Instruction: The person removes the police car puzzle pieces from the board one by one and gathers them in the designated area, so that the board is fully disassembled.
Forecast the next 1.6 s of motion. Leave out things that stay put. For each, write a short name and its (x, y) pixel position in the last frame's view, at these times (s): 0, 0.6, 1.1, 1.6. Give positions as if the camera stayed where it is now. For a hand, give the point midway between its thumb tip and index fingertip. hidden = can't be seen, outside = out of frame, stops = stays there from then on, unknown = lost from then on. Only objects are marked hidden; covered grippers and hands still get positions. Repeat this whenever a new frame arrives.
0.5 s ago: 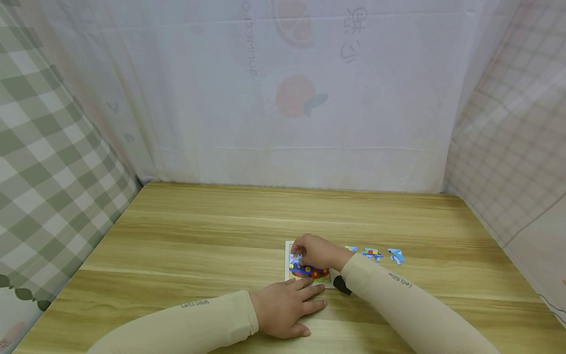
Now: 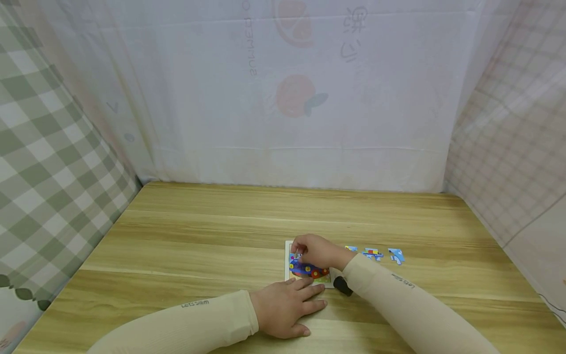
blue puzzle piece with car hood: (297, 260) (306, 251) (325, 249) (344, 255)
right hand: (301, 260) (312, 250) (332, 246) (348, 253)

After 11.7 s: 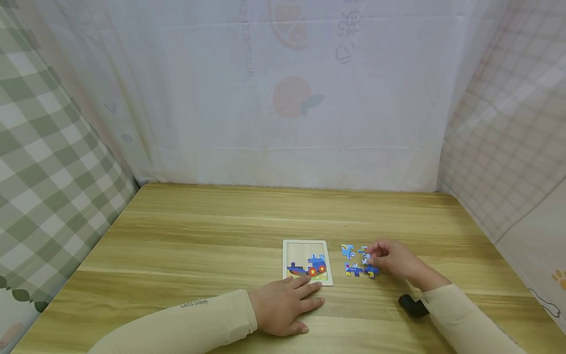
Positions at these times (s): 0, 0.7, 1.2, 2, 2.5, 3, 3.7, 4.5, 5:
right hand: (374, 261) (376, 265) (376, 266) (377, 267) (377, 267) (372, 257) (341, 252) (322, 262) (321, 263)

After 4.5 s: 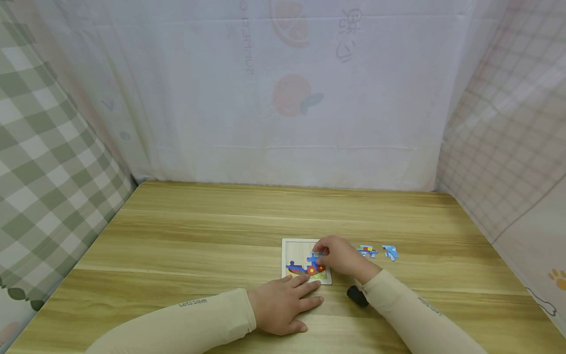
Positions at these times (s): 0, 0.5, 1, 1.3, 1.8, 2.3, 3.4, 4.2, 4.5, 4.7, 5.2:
blue puzzle piece with car rear: (315, 259) (314, 259) (314, 259) (314, 258) (315, 257) (315, 258) (314, 258) (315, 258) (316, 257) (316, 254) (329, 249)
right hand: (321, 261) (320, 262) (320, 262) (320, 262) (321, 260) (322, 259) (321, 260) (322, 259) (323, 258) (322, 256) (335, 249)

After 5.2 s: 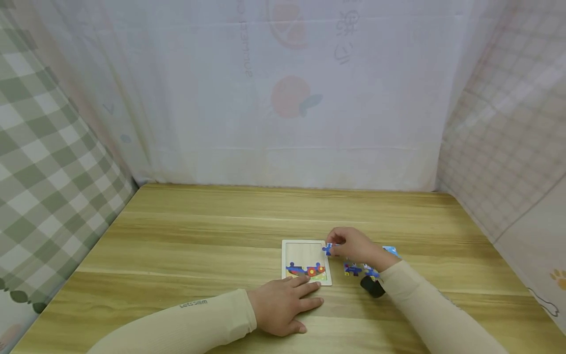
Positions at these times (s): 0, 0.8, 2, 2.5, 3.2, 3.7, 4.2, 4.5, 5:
blue puzzle piece with car rear: (329, 250) (363, 250) (392, 267) (397, 271) stops
right hand: (335, 250) (368, 250) (401, 268) (404, 272) (403, 271) (404, 272) (403, 272) (402, 271) (403, 264)

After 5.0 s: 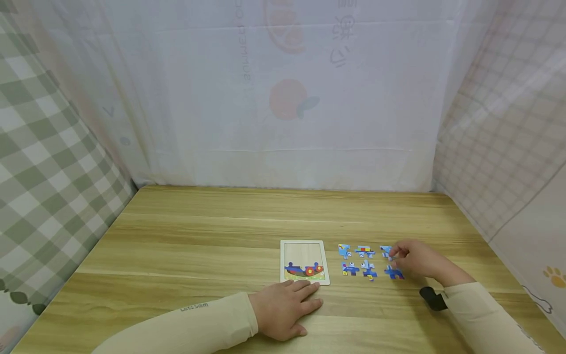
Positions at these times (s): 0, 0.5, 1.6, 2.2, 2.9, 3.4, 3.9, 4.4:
right hand: (399, 263) (381, 256) (321, 257) (305, 263) (299, 268) stops

